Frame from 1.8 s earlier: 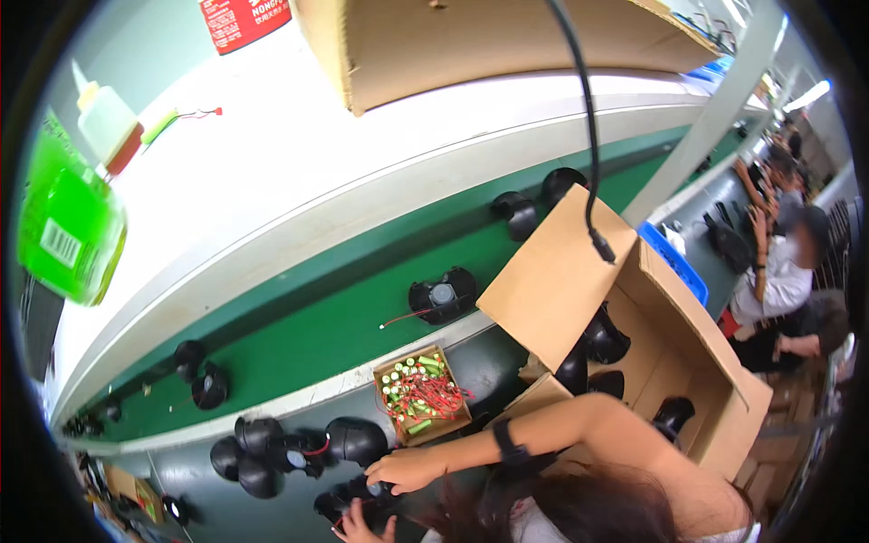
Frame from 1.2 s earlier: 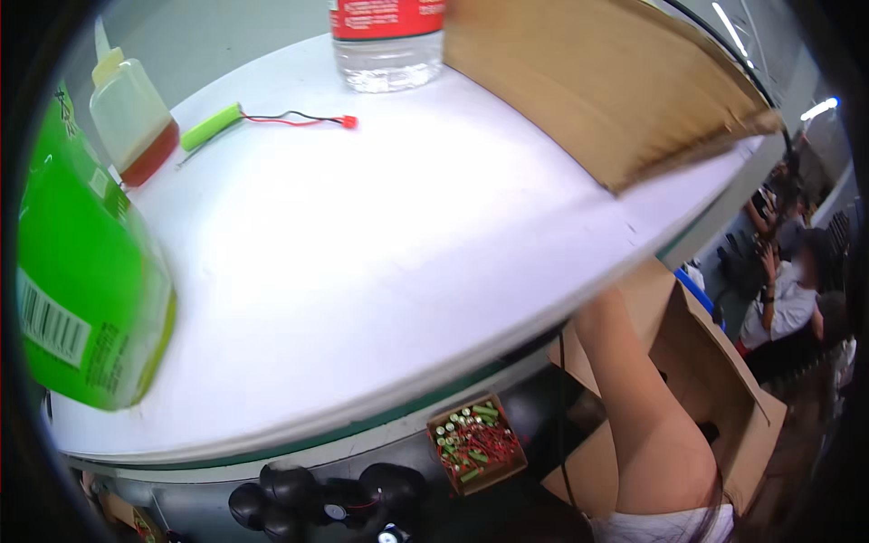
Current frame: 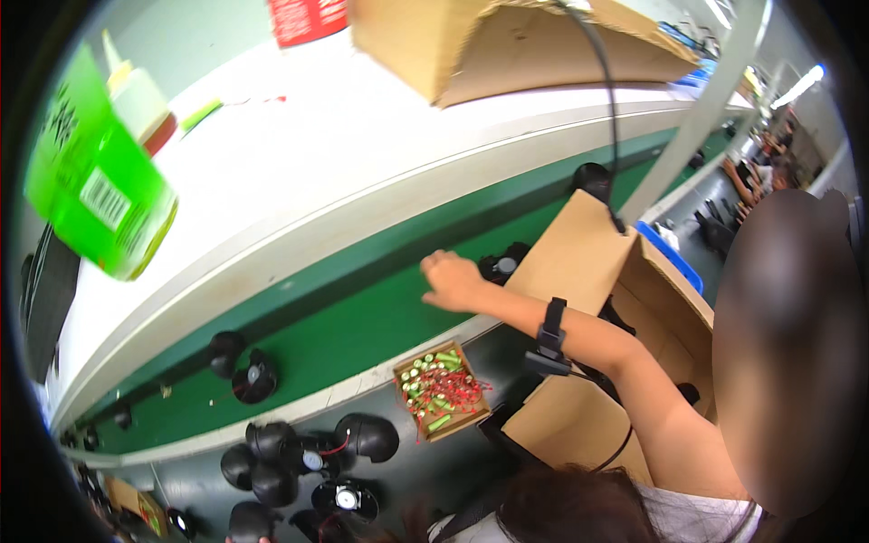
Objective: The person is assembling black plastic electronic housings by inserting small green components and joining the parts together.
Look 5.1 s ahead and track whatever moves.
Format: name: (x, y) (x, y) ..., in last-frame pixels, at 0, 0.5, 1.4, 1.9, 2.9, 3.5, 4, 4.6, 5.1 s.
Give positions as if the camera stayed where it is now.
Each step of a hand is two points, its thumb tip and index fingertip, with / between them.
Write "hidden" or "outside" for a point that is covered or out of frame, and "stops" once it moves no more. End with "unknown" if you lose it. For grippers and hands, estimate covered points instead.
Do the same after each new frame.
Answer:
black housing half with speaker: (504, 266) (527, 253) (392, 497) (410, 485) (430, 472) stops
black domed housing cover: (253, 523) hidden hidden (316, 521) stops
left hand: (259, 537)/(236, 532) (301, 362)/(290, 343) (361, 465)/(363, 457) outside (394, 493)/(389, 473) (478, 419)/(489, 401) (465, 431)/(469, 417) (445, 455)/(445, 441) (352, 455)/(345, 444)
right hand: (429, 311)/(429, 278) (475, 271)/(479, 268) (398, 487)/(391, 472) (461, 473)/(455, 468) (523, 523)/(523, 517) outside/(495, 540) (543, 535)/(552, 541) (534, 508)/(537, 508) (523, 458)/(531, 454)

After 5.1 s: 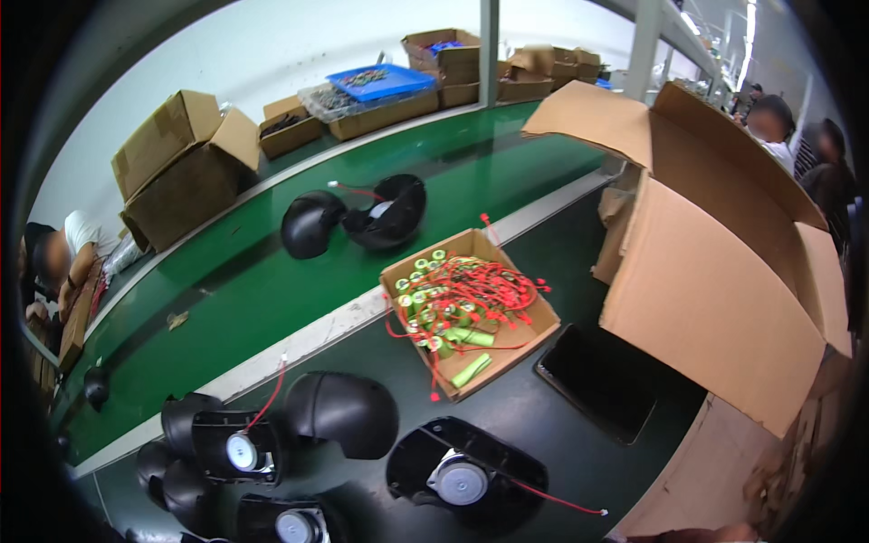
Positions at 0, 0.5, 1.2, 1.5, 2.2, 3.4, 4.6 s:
black housing half with speaker: (292, 523) (292, 523) (292, 523) (292, 523) (284, 515) (204, 491) (204, 491)
black housing half with speaker: (387, 213) (387, 213) (444, 185) (448, 189) outside outside outside
black domed housing cover: (312, 224) (312, 224) (312, 224) (312, 224) (312, 224) (430, 182) (168, 524)
left hand: (346, 491)/(336, 478) outside/(305, 538) outside outside outside/(349, 529) outside outside
right hand: (581, 476)/(588, 470) (600, 493)/(607, 480) (402, 218)/(403, 190) (440, 202)/(442, 188) outside (408, 160)/(431, 157) (126, 376)/(113, 344)

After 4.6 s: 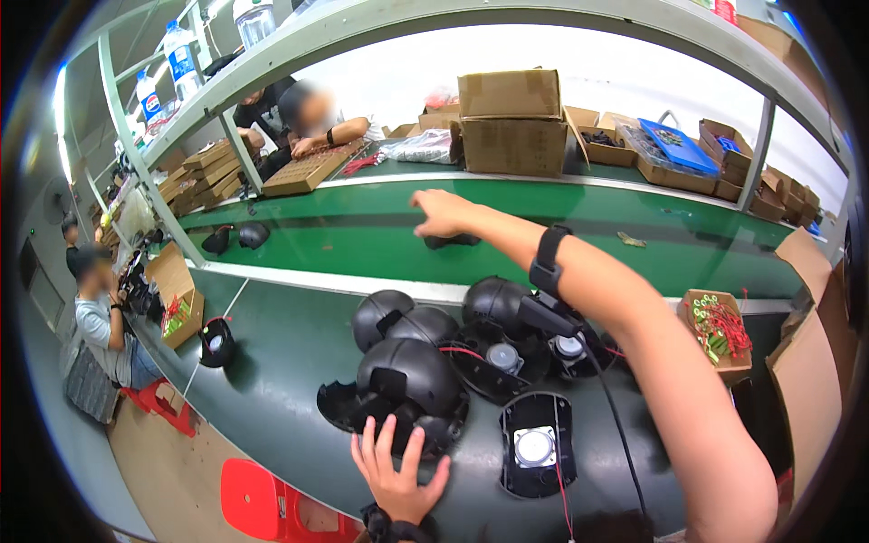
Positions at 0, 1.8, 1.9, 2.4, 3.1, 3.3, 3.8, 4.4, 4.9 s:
black housing half with speaker: (451, 233) (639, 415) (623, 437) (593, 477) (544, 509) (535, 472) (551, 465) (568, 464) (573, 466)
black housing half with speaker: (411, 425) (446, 437) stops
left hand: (441, 461)/(418, 433) outside outside outside/(633, 484) outside outside/(580, 530) (616, 539)/(640, 498) unknown
right hand: (412, 239)/(408, 209) (692, 455)/(693, 448) (689, 467)/(689, 459) (685, 502)/(694, 493) (648, 493)/(644, 478) (638, 495)/(639, 487) (658, 506)/(659, 501) (658, 504)/(666, 496) (646, 507)/(658, 498)

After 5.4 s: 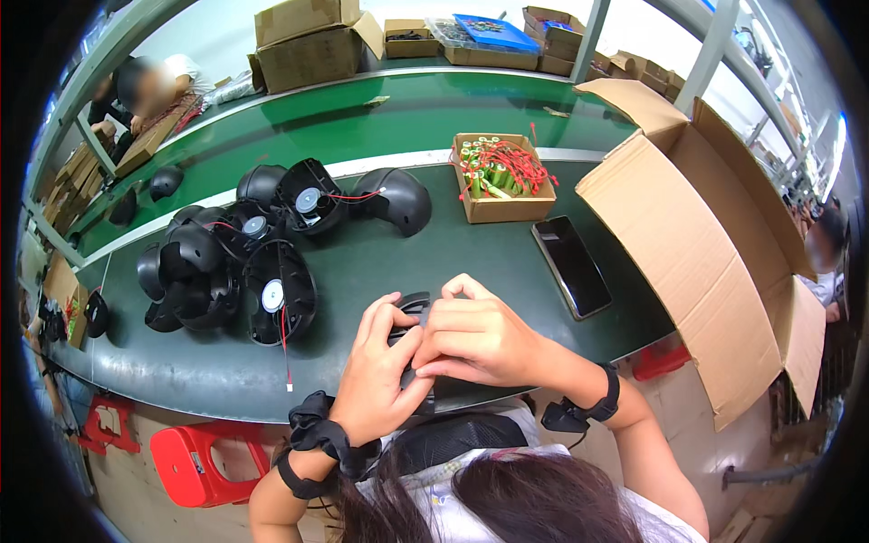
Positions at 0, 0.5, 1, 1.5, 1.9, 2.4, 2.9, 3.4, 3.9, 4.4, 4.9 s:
black housing half with speaker: (411, 339) (415, 343) (396, 336) (396, 335) (397, 334) (384, 334) (390, 334) (402, 345) (404, 333) (412, 340) (418, 341)
green battery with red lead: hidden hidden (496, 192) (481, 181) (527, 148) (427, 303) (415, 317) (434, 331) (430, 307) hidden hidden
left hand: (429, 370)/(428, 342) (405, 363)/(434, 333) (383, 355)/(406, 323) (388, 355)/(409, 325) (387, 354)/(409, 323) (365, 357)/(386, 326) (376, 357)/(401, 334) (384, 358)/(422, 337) (392, 336)/(422, 323) (404, 354)/(446, 325) (400, 342)/(435, 326)
right hand: (426, 374)/(431, 357) (433, 372)/(440, 350) (505, 187)/(505, 184) (477, 187)/(481, 177) (528, 138)/(534, 129) (448, 306)/(447, 298) (423, 323)/(425, 317) (429, 346)/(408, 291) (449, 317)/(442, 295) (447, 318)/(424, 277) (442, 331)/(421, 289)

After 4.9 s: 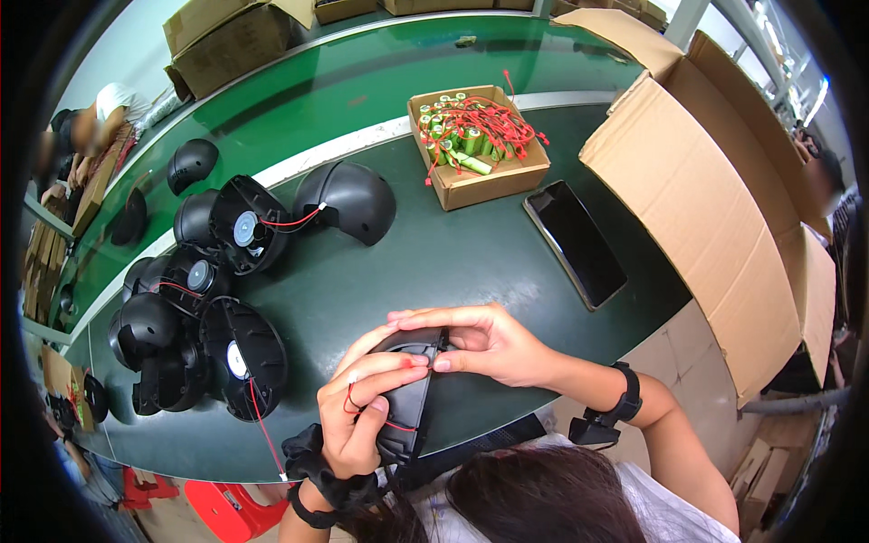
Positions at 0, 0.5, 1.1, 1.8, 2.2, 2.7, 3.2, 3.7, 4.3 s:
black housing half with speaker: (407, 391) (362, 386) (335, 378) (361, 374) (363, 379) (368, 384) (363, 391) (372, 55) (384, 66)
black domed housing cover: (346, 201) (346, 201) (397, 244) (430, 370) (424, 376) (426, 380) (433, 400) (420, 50) (413, 63)
left hand: (388, 401)/(424, 370) (353, 398)/(378, 366) (334, 385)/(353, 345) (361, 394)/(377, 354) (363, 410)/(385, 366) (370, 405)/(392, 363) (356, 438)/(346, 360) (371, 420)/(380, 396) (402, 428)/(405, 409)
right hand: (435, 370)/(399, 322) (400, 267)/(373, 202) (384, 241)/(403, 192) (431, 360)/(396, 295) (425, 368)/(397, 300) (448, 351)/(405, 295) (427, 343)/(378, 317) outside/(421, 5) (416, 41)/(432, 44)

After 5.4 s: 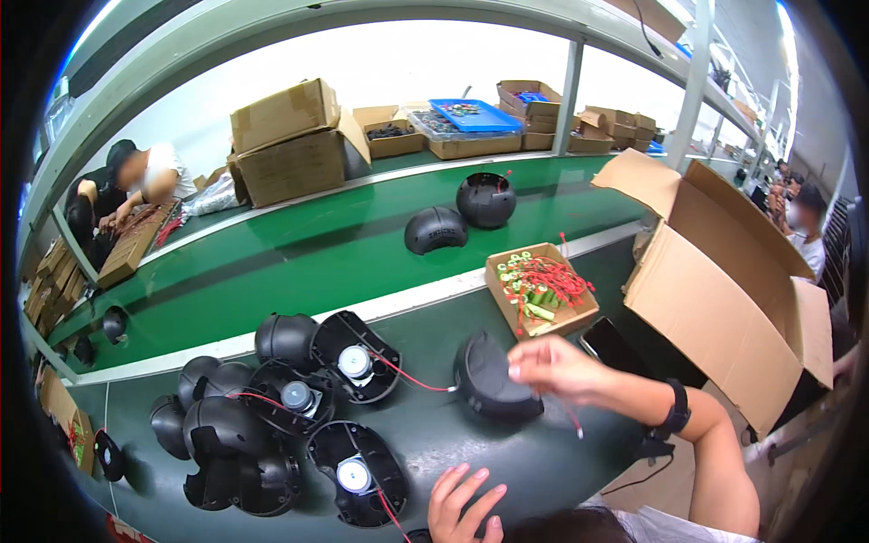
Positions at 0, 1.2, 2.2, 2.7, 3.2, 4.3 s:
black housing half with speaker: (494, 379) (488, 464) (498, 453) (497, 434) (514, 460) (501, 464)
black domed housing cover: (436, 229) (450, 336) (468, 357) stops
left hand: (496, 514)/(500, 484) (507, 507)/(505, 472) (516, 497)/(504, 469) (514, 481)/(507, 455) (511, 483)/(515, 457) (490, 486)/(494, 467)
right hand: (508, 372)/(507, 369) (410, 345)/(446, 302) (546, 467)/(543, 458) (531, 492)/(536, 477) (545, 300)/(543, 294) (589, 242)/(590, 242)

